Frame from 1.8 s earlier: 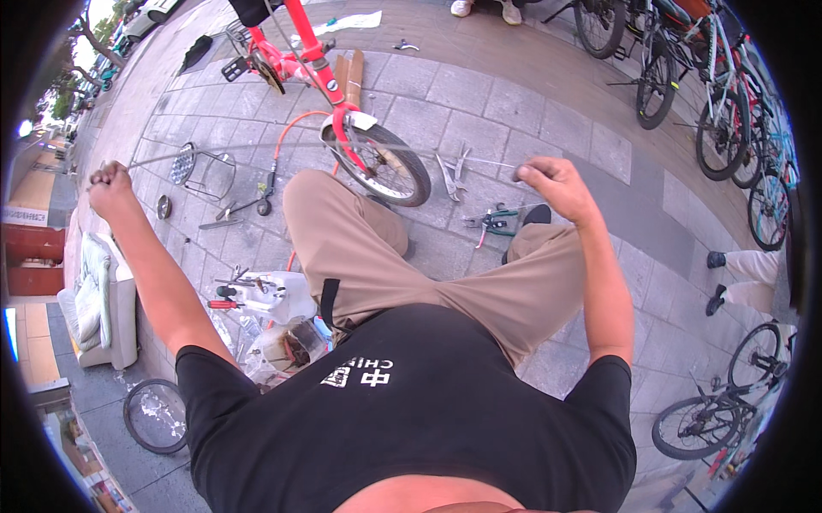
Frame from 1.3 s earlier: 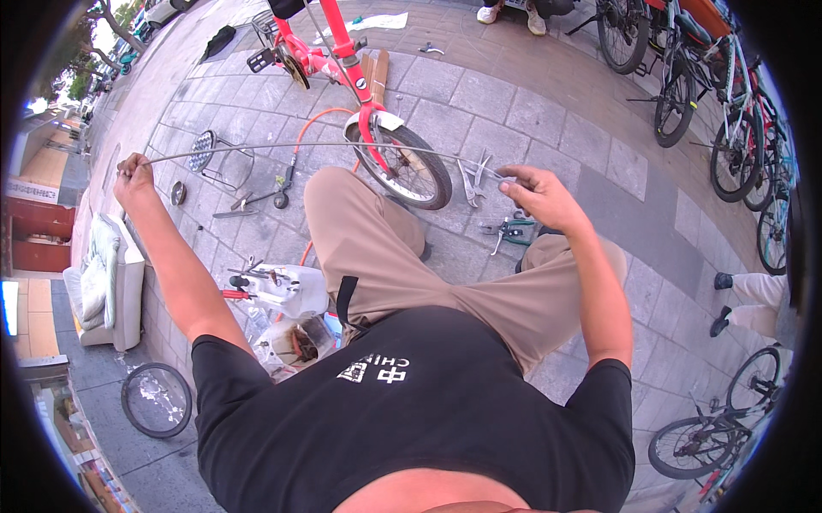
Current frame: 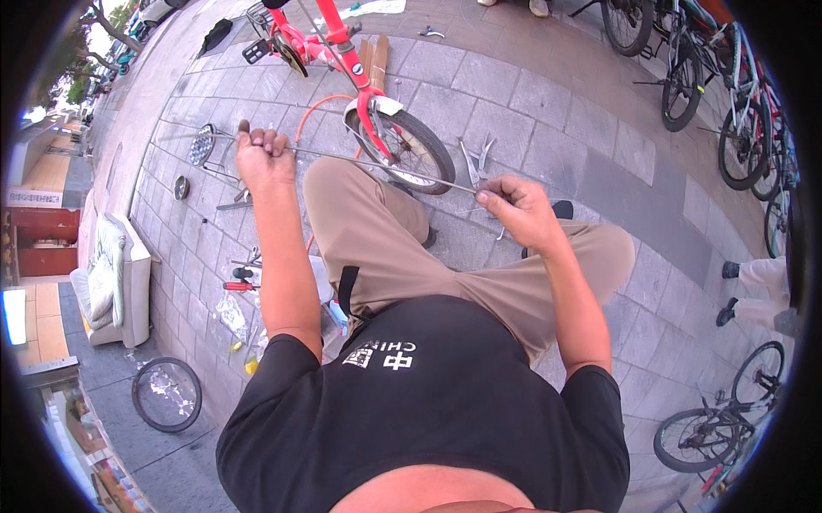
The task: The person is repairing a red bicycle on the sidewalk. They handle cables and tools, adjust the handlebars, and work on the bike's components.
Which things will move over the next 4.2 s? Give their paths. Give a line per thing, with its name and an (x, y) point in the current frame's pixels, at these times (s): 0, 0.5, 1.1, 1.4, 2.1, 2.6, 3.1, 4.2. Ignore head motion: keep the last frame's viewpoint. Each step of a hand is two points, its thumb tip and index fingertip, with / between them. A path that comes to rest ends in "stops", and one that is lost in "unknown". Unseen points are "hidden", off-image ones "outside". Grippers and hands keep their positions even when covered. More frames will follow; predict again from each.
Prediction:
brake cable with grey housing: (344, 159) (338, 152) (347, 149) (361, 157) (364, 158) (356, 152) (419, 164) (388, 143)
left hand: (238, 133)/(246, 122) (234, 131)/(244, 118) (384, 163)/(388, 148) (382, 163)/(386, 147) (401, 165)/(407, 153) (395, 154)/(405, 143) (418, 152)/(426, 142) (412, 140)/(420, 140)
right hand: (482, 199)/(481, 196) (484, 194)/(481, 190) (454, 207)/(452, 202) (467, 208)/(465, 200) (477, 208)/(480, 202) (496, 210)/(498, 211) (499, 197)/(502, 197) (490, 182)/(492, 183)

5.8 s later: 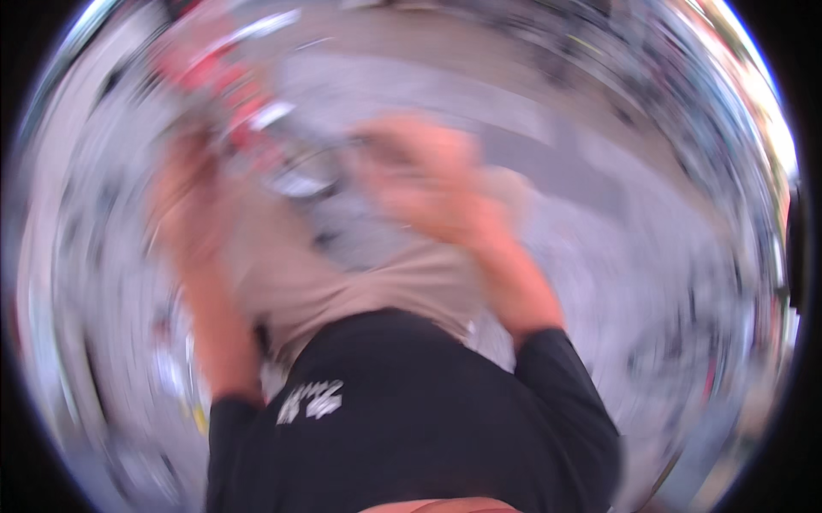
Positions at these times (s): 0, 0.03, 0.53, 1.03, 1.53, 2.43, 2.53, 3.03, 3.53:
brake cable with grey housing: hidden hidden outside (588, 160) (606, 295) (566, 343) (567, 347) (558, 347) (621, 429)
left hand: (219, 111)/(234, 107) (201, 106)/(219, 101) outside (592, 142)/(595, 154) (613, 243)/(606, 253) (570, 335)/(563, 331) (567, 342)/(561, 338) (557, 343)/(549, 342) (617, 420)/(608, 415)
right hand: (347, 157)/(356, 141) (340, 151)/(348, 134) (540, 182)/(552, 168) (585, 314)/(591, 331) (574, 381)/(577, 382) (546, 371)/(544, 375) (546, 372)/(545, 375) (540, 371)/(536, 372) (597, 464)/(590, 461)

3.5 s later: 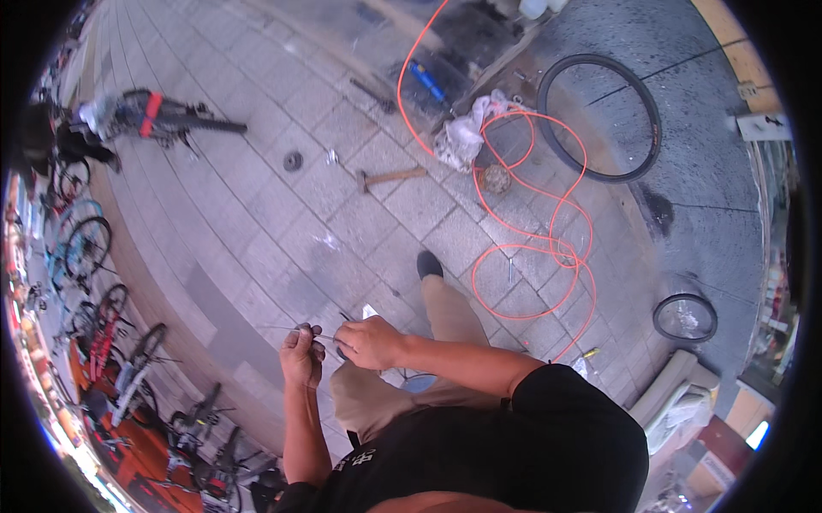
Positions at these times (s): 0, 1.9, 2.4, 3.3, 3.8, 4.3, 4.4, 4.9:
brake cable with grey housing: (303, 332) (303, 132) (301, 166) (348, 313) (354, 446) (323, 495) (314, 492) (303, 475)
grimy oil bottle with nozzle: hidden hidden hidden outside (249, 111) (211, 364) (216, 384) (240, 409)
left hand: (302, 326)/(308, 327) (280, 135)/(296, 136) (306, 173)/(320, 170) (322, 328)/(324, 311) (338, 455)/(333, 437) (313, 495)/(313, 484) (307, 498)/(307, 488) (301, 477)/(298, 472)
right hand: (340, 344)/(344, 340) outside outside/(527, 0) outside (264, 80)/(266, 94) (195, 344)/(209, 345) (199, 368)/(212, 367) (229, 399)/(241, 401)

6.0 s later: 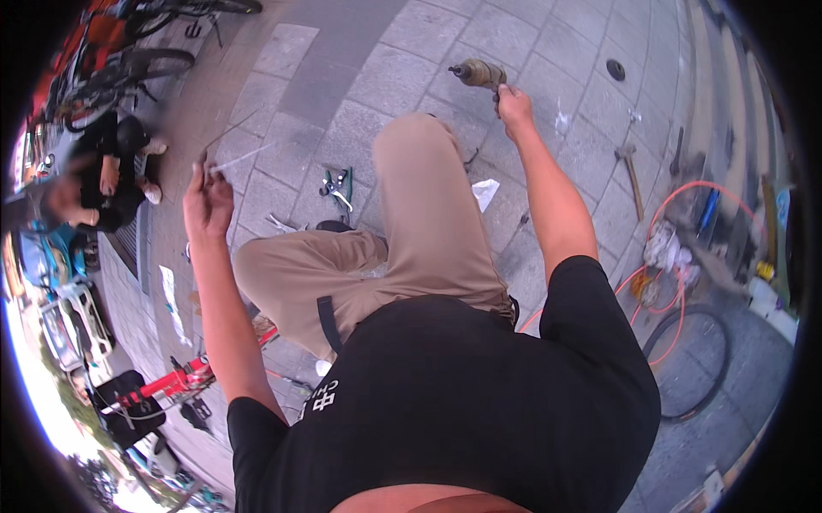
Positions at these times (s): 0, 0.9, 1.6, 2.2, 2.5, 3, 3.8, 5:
brake cable with grey housing: (208, 160) hidden (213, 153) (253, 177) (263, 158) (258, 152) (272, 156) (229, 130)
grimy oil bottle with nozzle: (479, 74) (531, 158) hidden hidden hidden (531, 151) (537, 140) (306, 78)
left hand: (195, 165)/(205, 155) (209, 182)/(214, 183) (223, 156)/(221, 139) (263, 151)/(272, 151) (279, 150)/(274, 144) (262, 160)/(262, 154) (269, 167)/(272, 153) (230, 135)/(230, 125)
right hand: (500, 84)/(492, 94) (524, 178)/(517, 176) (312, 151)/(314, 144) (291, 134)/(297, 122) (307, 102)/(308, 90) (555, 171)/(554, 174) (534, 153)/(530, 161) (294, 50)/(318, 59)

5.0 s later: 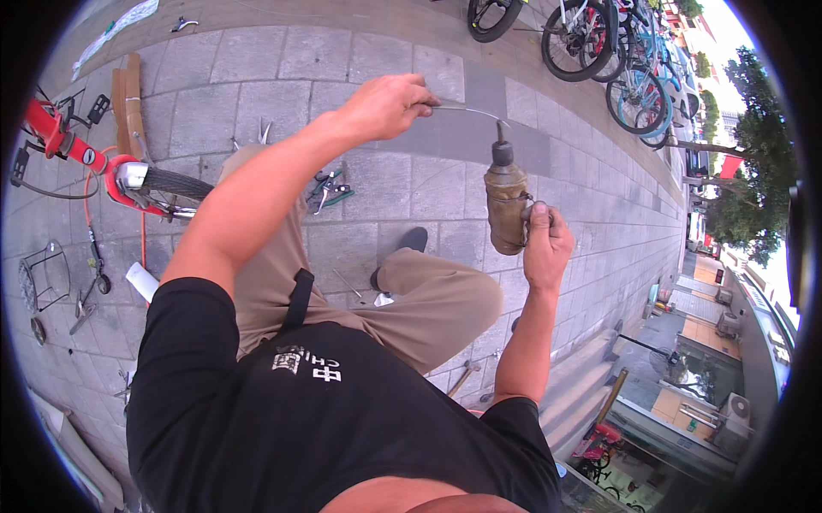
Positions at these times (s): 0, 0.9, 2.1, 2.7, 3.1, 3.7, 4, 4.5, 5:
brake cable with grey housing: (430, 105) (439, 116) (438, 119) (428, 114) (422, 107) (417, 88) (421, 96) (426, 99) (409, 120)
grimy oil bottle with nozzle: (506, 199) (518, 171) (519, 171) (536, 209) (484, 265) (468, 277) stops
left hand: (427, 109)/(434, 103) (434, 122)/(441, 116) (435, 125)/(441, 120) (421, 120)/(426, 112) (413, 118)/(419, 111) (475, 35)/(474, 28) (534, 24)/(530, 27) outside outside/(286, 3)
right hand: (541, 205)/(528, 215) (536, 187)/(539, 193) (534, 188)/(539, 192) (546, 225)/(537, 226) (468, 271)/(466, 269) (432, 270)/(427, 271) (464, 229)/(458, 224) (386, 223)/(388, 205) (493, 237)/(484, 237)

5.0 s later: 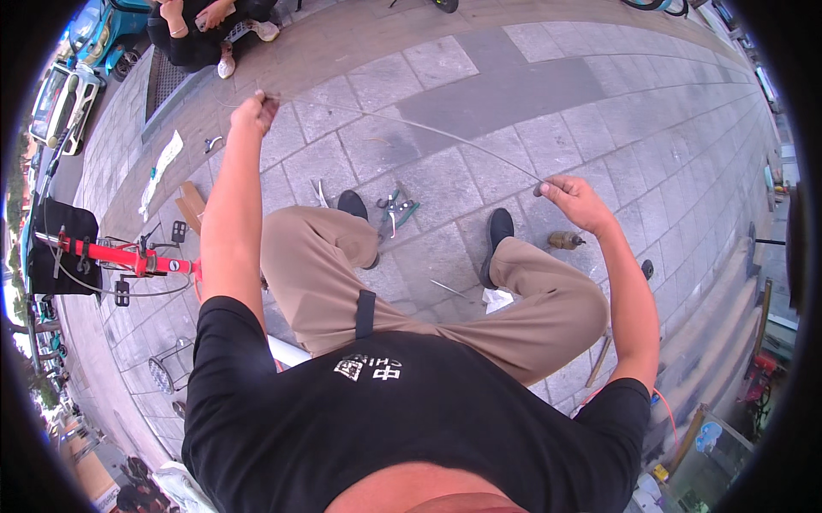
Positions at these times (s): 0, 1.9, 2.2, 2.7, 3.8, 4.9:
brake cable with grey housing: (405, 122) (424, 146) (414, 132) (409, 146) (430, 107) (435, 106)
grimy oil bottle with nozzle: (565, 240) (565, 240) (565, 240) (566, 251) (508, 117) (504, 110)
left hand: (261, 88)/(263, 92) (428, 151)/(412, 150) (417, 132)/(398, 137) (406, 149)/(407, 148) (434, 109)/(431, 104) (438, 108)/(436, 104)
right hand: (542, 189)/(539, 193) (566, 149)/(569, 137) (592, 273)/(591, 274) (548, 255)/(543, 256) (534, 129)/(543, 140) (523, 124)/(535, 130)

